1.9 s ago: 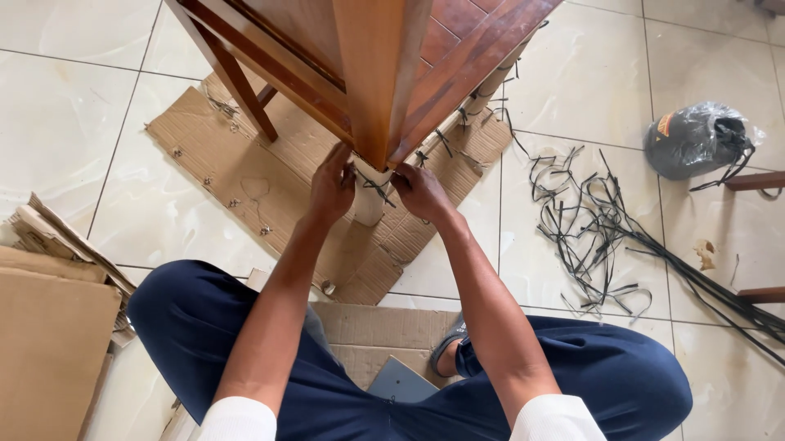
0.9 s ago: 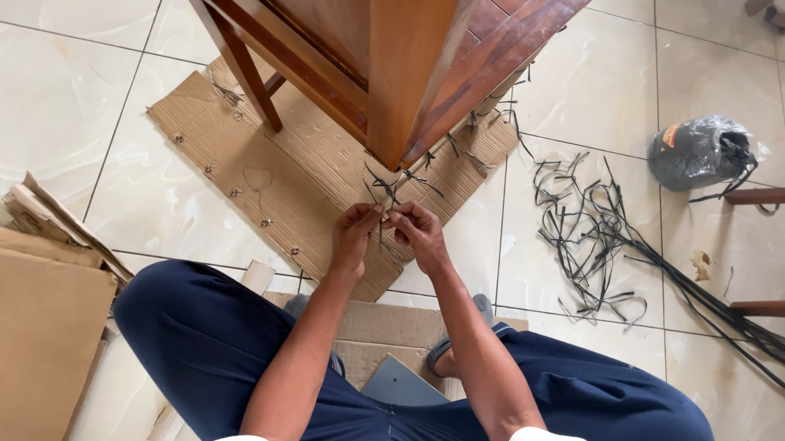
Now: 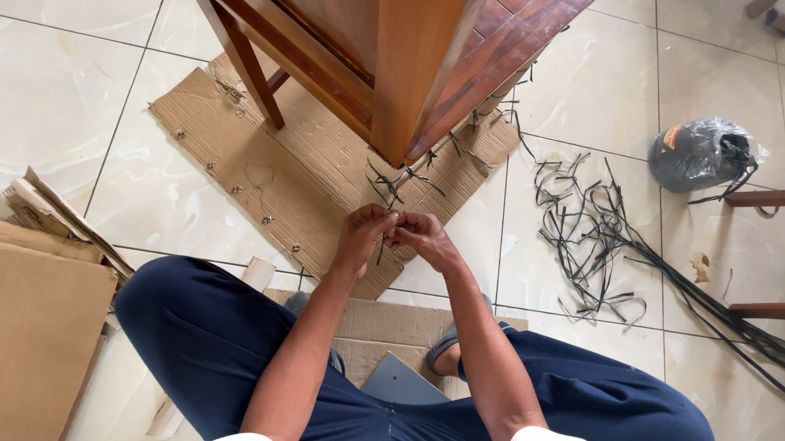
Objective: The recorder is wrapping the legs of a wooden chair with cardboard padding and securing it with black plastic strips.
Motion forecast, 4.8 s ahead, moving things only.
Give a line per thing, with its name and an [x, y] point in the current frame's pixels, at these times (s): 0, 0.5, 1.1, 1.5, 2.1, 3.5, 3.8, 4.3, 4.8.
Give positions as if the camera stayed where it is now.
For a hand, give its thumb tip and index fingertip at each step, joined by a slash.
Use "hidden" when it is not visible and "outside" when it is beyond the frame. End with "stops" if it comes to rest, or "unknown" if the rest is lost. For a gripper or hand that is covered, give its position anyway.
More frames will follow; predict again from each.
black plastic strip: [388, 213] [392, 211] [388, 210] [383, 209] [384, 209] [386, 213] [387, 205] [387, 199] [381, 197]
left hand: [392, 217]/[394, 219] [394, 220]/[395, 220] [389, 220]/[387, 218] [381, 211]/[378, 218] [359, 195]/[374, 204] [378, 217]/[369, 217] [368, 210]/[362, 211] [362, 204]/[359, 206] [356, 194]/[351, 196]
right hand: [394, 227]/[389, 226] [392, 211]/[394, 206] [393, 217]/[393, 210] [396, 219]/[388, 212] [392, 217]/[392, 213] [399, 216]/[399, 209] [410, 206]/[415, 204] [415, 203]/[421, 201] [413, 207]/[406, 198]

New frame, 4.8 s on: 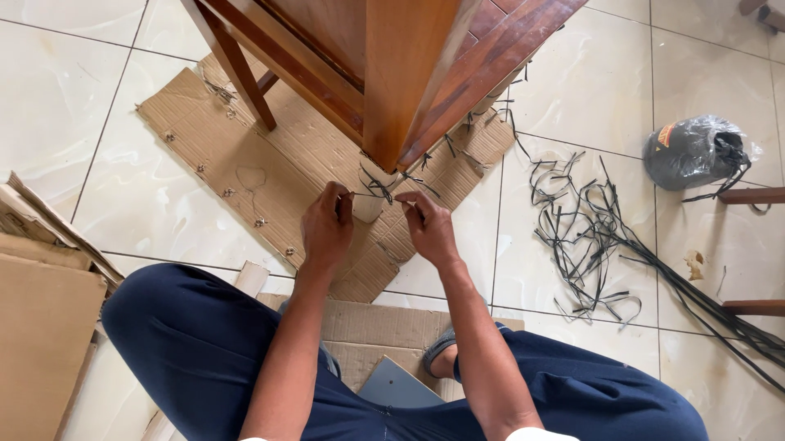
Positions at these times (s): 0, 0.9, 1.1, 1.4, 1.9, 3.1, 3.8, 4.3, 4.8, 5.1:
black plastic strip: [375, 196] [376, 203] [376, 204] [379, 203] [379, 203] [380, 204] [379, 201] [387, 199] stops
left hand: [350, 193]/[345, 195] [373, 215]/[373, 219] [366, 199]/[369, 203] [376, 200]/[378, 206] [373, 201]/[375, 207] [373, 202]/[374, 198] [370, 195]/[371, 190] [379, 202]/[365, 198] [383, 205]/[374, 206] [402, 226]/[395, 226]
right hand: [408, 206]/[400, 197] [381, 214]/[378, 205] [382, 214]/[380, 206] [382, 216]/[382, 210] [387, 210]/[390, 208] [384, 215]/[383, 209] [378, 219]/[384, 219] [382, 222]/[387, 220] [420, 224]/[422, 225] [491, 236]/[494, 237]

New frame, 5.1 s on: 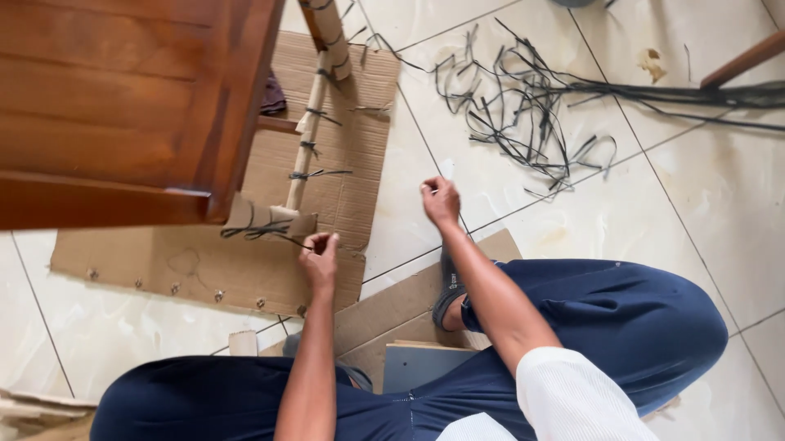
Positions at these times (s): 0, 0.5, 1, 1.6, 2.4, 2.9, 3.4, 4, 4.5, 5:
black plastic strip: [280, 235] [268, 218] stops
black plastic strip: hidden [494, 132] [459, 151] [411, 186] [373, 206] [350, 166] [285, 197] [288, 219] [298, 242] [304, 243]
long black plastic strip: hidden [515, 144] [473, 168] [415, 219] [351, 249] outside stops
left hand: [330, 234]/[325, 236] [387, 279]/[371, 249] [389, 277]/[370, 248] [387, 270]/[367, 247] [377, 263]/[365, 249] [343, 241]/[339, 238] [226, 211]/[207, 195] [258, 234]/[263, 235] [288, 244]/[291, 244] [300, 239]/[304, 239]
right hand: [423, 186]/[428, 184] [498, 153]/[531, 130] [454, 175]/[457, 178] [409, 185]/[412, 175] [402, 225]/[405, 222] [359, 181]/[355, 176] [289, 195]/[279, 187] [306, 200]/[306, 203] [309, 225]/[313, 228] [309, 252]/[316, 255]

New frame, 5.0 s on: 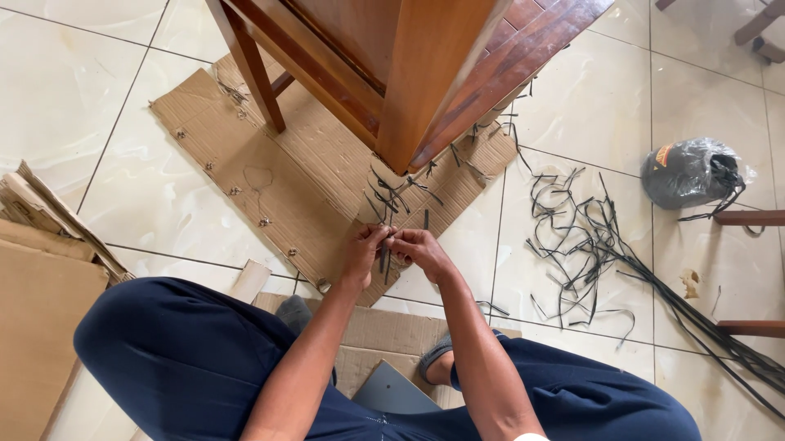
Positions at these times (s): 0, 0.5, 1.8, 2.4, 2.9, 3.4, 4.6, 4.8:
black plastic strip: [388, 233] [388, 235] [383, 226] [389, 224] [387, 226] [387, 223] [392, 211] [391, 210]
left hand: [384, 228]/[387, 230] [386, 236]/[388, 235] [367, 218]/[377, 227] [378, 225]/[382, 227] [377, 232]/[382, 226] [379, 227]/[377, 222] [370, 221]/[368, 224] [366, 212]/[361, 217]
right hand: [389, 242]/[390, 247] [389, 229]/[391, 226] [388, 234]/[387, 228] [396, 226]/[399, 222] [393, 235]/[391, 230] [394, 228]/[397, 224] [406, 216]/[408, 217] [407, 215]/[409, 215]

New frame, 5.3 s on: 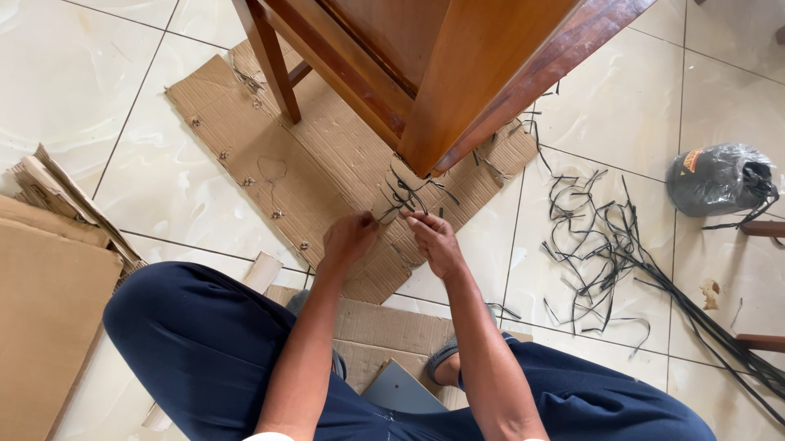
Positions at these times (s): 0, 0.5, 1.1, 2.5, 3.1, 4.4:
long black plastic strip: [483, 303] [483, 303] [483, 303] [483, 303] [483, 303] [487, 267]
left hand: [376, 219]/[374, 225] [390, 228]/[387, 229] [387, 209]/[387, 215] [385, 206]/[386, 203] [384, 195]/[385, 194] [391, 209]/[384, 207]
right hand: [412, 220]/[404, 215] [394, 224]/[391, 210] [391, 224]/[394, 223] [392, 218]/[392, 212] [395, 225]/[398, 227] [425, 255]/[430, 244]

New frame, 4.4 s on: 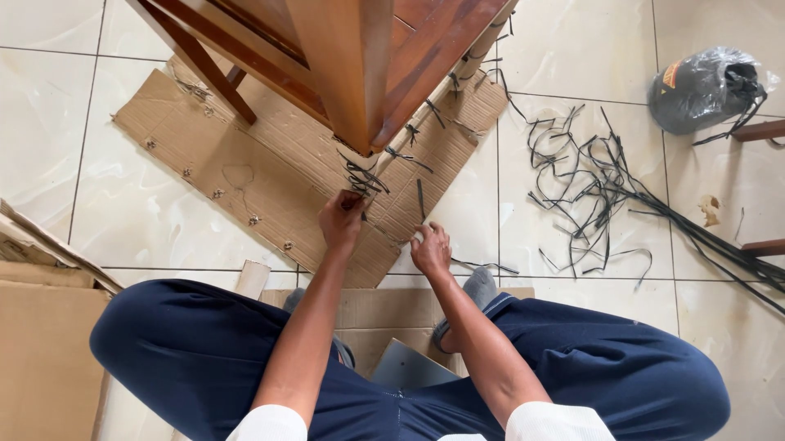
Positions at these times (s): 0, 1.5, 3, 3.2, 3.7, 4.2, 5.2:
black plastic strip: [363, 191] [385, 184] stops
long black plastic strip: [444, 255] [406, 226] [407, 217] [404, 220] [391, 205] [378, 200] [378, 211]
left hand: [366, 199]/[359, 199] [370, 210]/[369, 186] [378, 213]/[363, 200] [378, 205]/[360, 192] [373, 198]/[356, 185] [363, 201]/[365, 207] [378, 210]/[379, 211]
right hand: [413, 239]/[417, 227] [390, 198]/[390, 185] [390, 201]/[385, 200] [394, 201]/[389, 206] [390, 201]/[386, 206] [389, 204]/[387, 210] [384, 215]/[387, 212]

